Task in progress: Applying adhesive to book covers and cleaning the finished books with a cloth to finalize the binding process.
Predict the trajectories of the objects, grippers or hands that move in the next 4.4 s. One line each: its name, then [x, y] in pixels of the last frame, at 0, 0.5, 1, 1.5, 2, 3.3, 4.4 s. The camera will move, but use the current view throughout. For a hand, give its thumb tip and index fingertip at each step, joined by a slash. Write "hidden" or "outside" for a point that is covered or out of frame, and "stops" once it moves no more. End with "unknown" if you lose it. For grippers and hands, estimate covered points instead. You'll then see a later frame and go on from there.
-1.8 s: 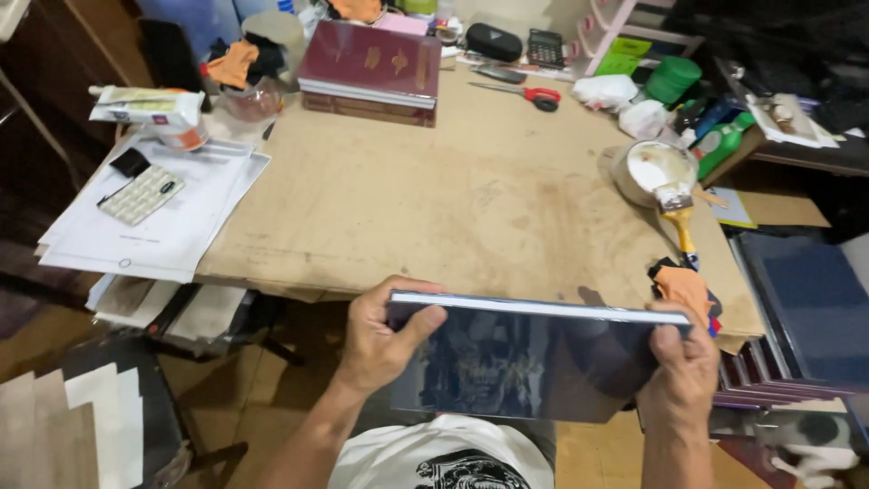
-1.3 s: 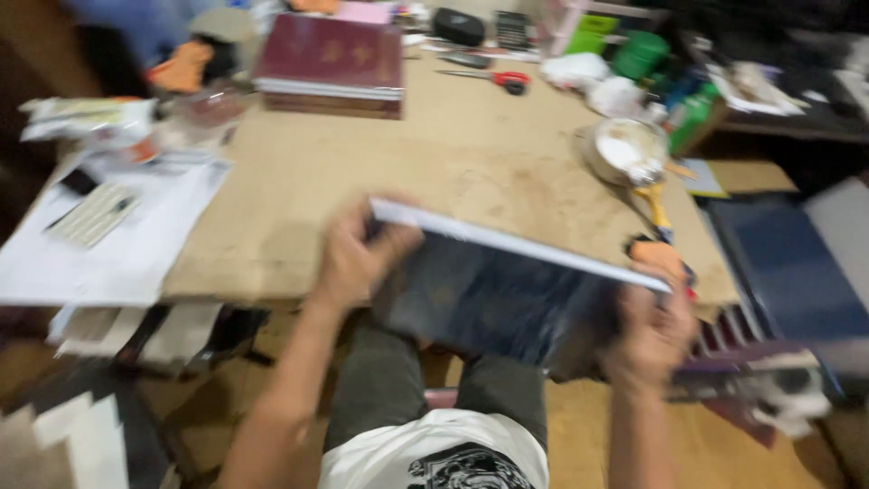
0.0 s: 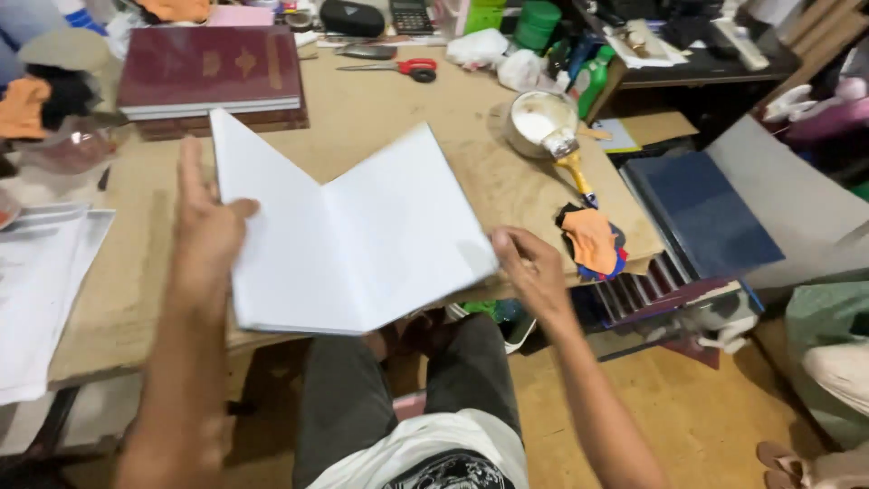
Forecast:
navy hardbound book with gold lettering: [356, 238] [333, 233] [326, 221] [349, 231] [358, 231] stops
orange, blue, red and black cloth bundle: [592, 242] [483, 240] [321, 191] [351, 286] [373, 268] [419, 151] [361, 292]
left hand: [267, 211]/[192, 138] [266, 167]/[203, 104] [267, 148]/[223, 69] [284, 147]/[276, 81] [305, 124]/[262, 68] [298, 131]/[286, 82] [296, 120]/[280, 130]
right hand: [517, 229]/[506, 228] [513, 257]/[505, 238] [340, 217]/[333, 209] [374, 318]/[359, 324] [404, 299]/[384, 292] [423, 174]/[420, 178] [363, 323]/[354, 327]

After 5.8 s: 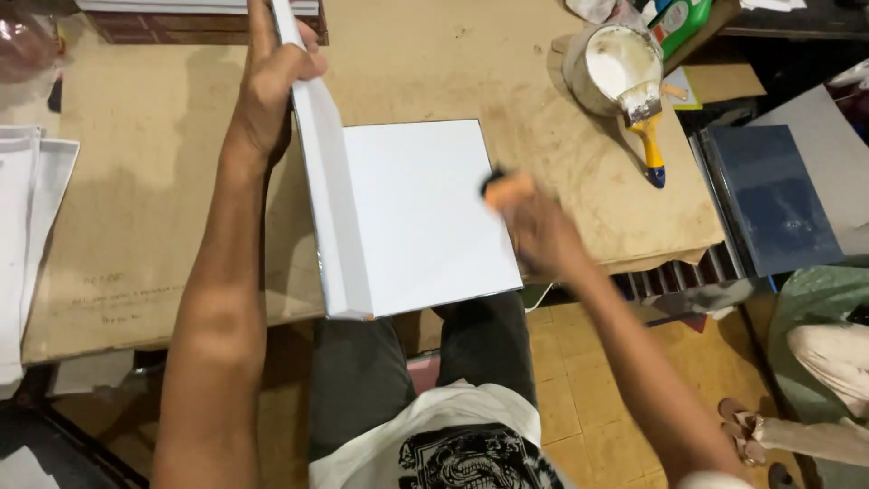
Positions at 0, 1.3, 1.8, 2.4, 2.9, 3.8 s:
navy hardbound book with gold lettering: [394, 206] [293, 218] [383, 227] [383, 223] stops
orange, blue, red and black cloth bundle: [506, 189] [589, 259] [493, 274] [441, 151] [451, 196] [471, 244]
left hand: [311, 61]/[301, 18] [236, 175]/[187, 139] [440, 344]/[435, 247] [402, 305]/[426, 247] [381, 305]/[425, 246] [393, 301]/[426, 248]
right hand: [518, 215]/[507, 201] [611, 267]/[601, 259] [496, 298]/[491, 292] [450, 164]/[449, 169] [458, 209]/[448, 199] [463, 256]/[460, 261]

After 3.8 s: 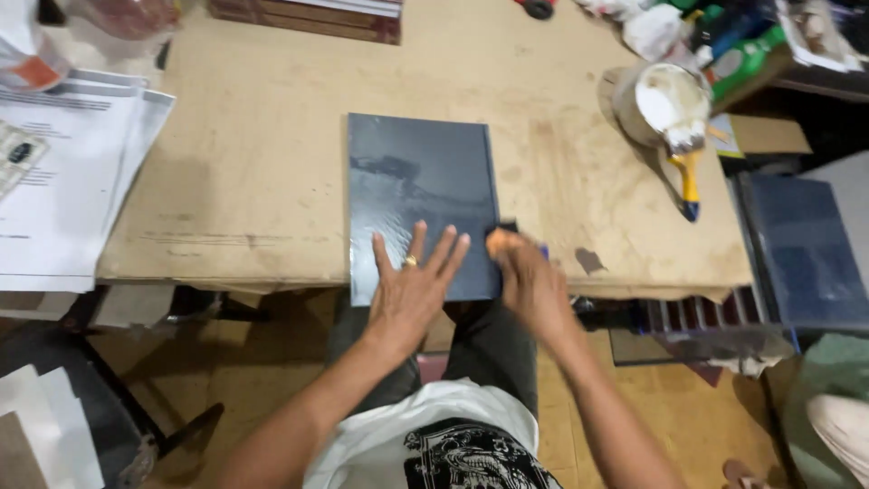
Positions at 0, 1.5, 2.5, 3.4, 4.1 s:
navy hardbound book with gold lettering: [424, 208] [431, 187] [433, 194] [436, 187] [443, 205]
orange, blue, red and black cloth bundle: [508, 243] [527, 227] [526, 219] [554, 258] [630, 213]
left hand: [425, 285]/[465, 240] [439, 295]/[479, 229] [426, 283]/[477, 226] [428, 293]/[467, 231] [405, 288]/[425, 295]
right hand: [499, 253]/[494, 257] [529, 245]/[522, 233] [524, 237]/[510, 217] [556, 271]/[552, 271] [630, 220]/[646, 204]

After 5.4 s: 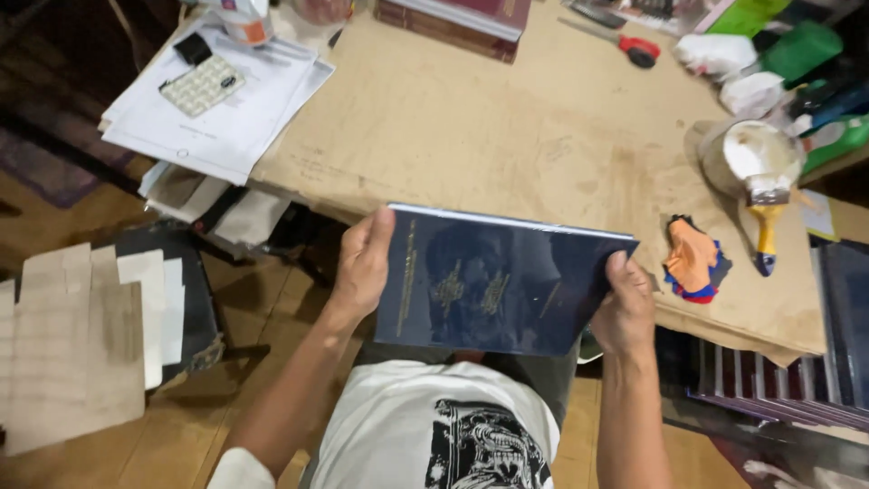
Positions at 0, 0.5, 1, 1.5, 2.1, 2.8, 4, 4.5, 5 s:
navy hardbound book with gold lettering: [496, 281] [524, 277] [497, 276] [511, 264] [502, 266] [502, 270] [496, 272] [500, 239] [496, 226]
left hand: [379, 206]/[415, 206] [402, 172]/[457, 182] [407, 181]/[423, 188] [440, 193]/[464, 205] [440, 256]/[447, 282] [435, 269]/[461, 278] [441, 287]/[445, 275] [448, 247]/[449, 253] outside
right hand: [617, 250]/[594, 253] [664, 272]/[634, 263] [583, 357]/[554, 341] [598, 345]/[575, 347] [598, 342]/[574, 332] [586, 342]/[560, 334] [593, 252]/[592, 230] [581, 214]/[573, 199] [613, 211]/[602, 208]

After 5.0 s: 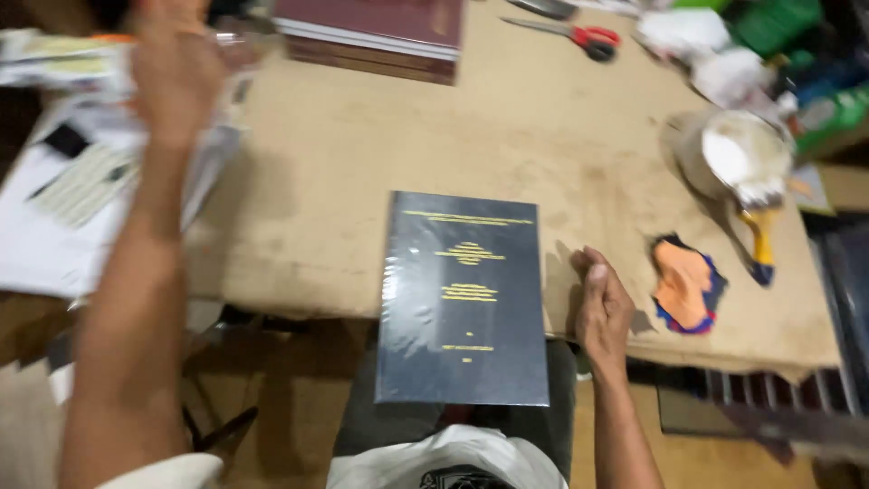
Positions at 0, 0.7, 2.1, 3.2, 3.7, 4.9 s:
orange and black cloth bundle: [170, 14] [552, 147] [549, 198] [375, 265] [529, 415] hidden
left hand: [193, 47]/[201, 59] [434, 255]/[459, 235] [462, 290]/[444, 286] [427, 392]/[431, 394] [438, 422]/[460, 374] [316, 166]/[314, 153]
right hand: [598, 267]/[584, 252] [549, 276]/[554, 235] [532, 242]/[521, 227] [415, 282]/[383, 259] [554, 373]/[546, 352] outside

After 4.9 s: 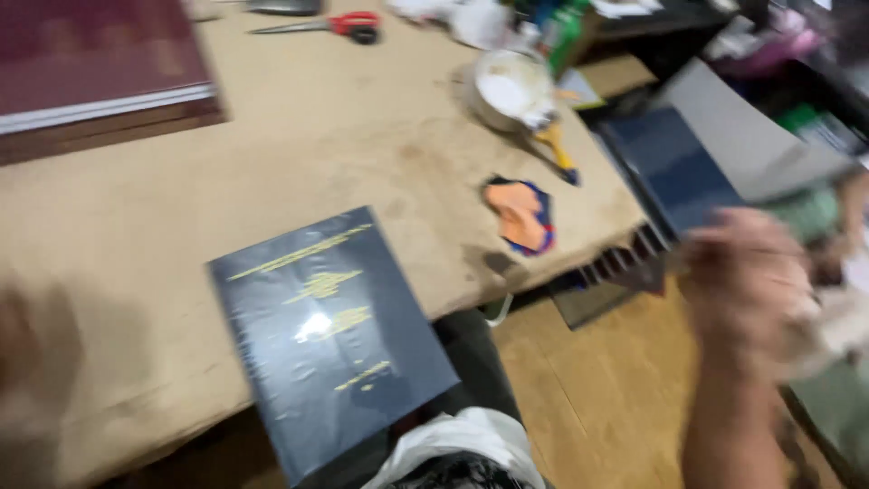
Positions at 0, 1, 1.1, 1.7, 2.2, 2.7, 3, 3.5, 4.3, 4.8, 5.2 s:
navy hardbound book with gold lettering: [333, 340] [375, 349] [382, 348] [445, 247] [404, 332] [367, 311] [427, 334] [494, 347] [715, 182] [686, 163] [707, 166]
left hand: [90, 303]/[76, 293] [344, 440]/[386, 403] [359, 439]/[402, 405] [405, 299]/[390, 260] [335, 321]/[277, 253] [274, 301]/[221, 262] [323, 280]/[309, 255] [420, 264]/[411, 241] [327, 326]/[307, 300] [330, 326]/[312, 302] [343, 306]/[328, 290]
right hand: [720, 232]/[697, 229] [463, 379]/[495, 318] [468, 375]/[499, 312] [479, 378]/[489, 315] [475, 382]/[484, 314] [494, 372]/[476, 326] [524, 371]/[489, 344] [545, 327]/[533, 342] [701, 185]/[692, 182] [667, 166]/[663, 161] [650, 234]/[637, 229]

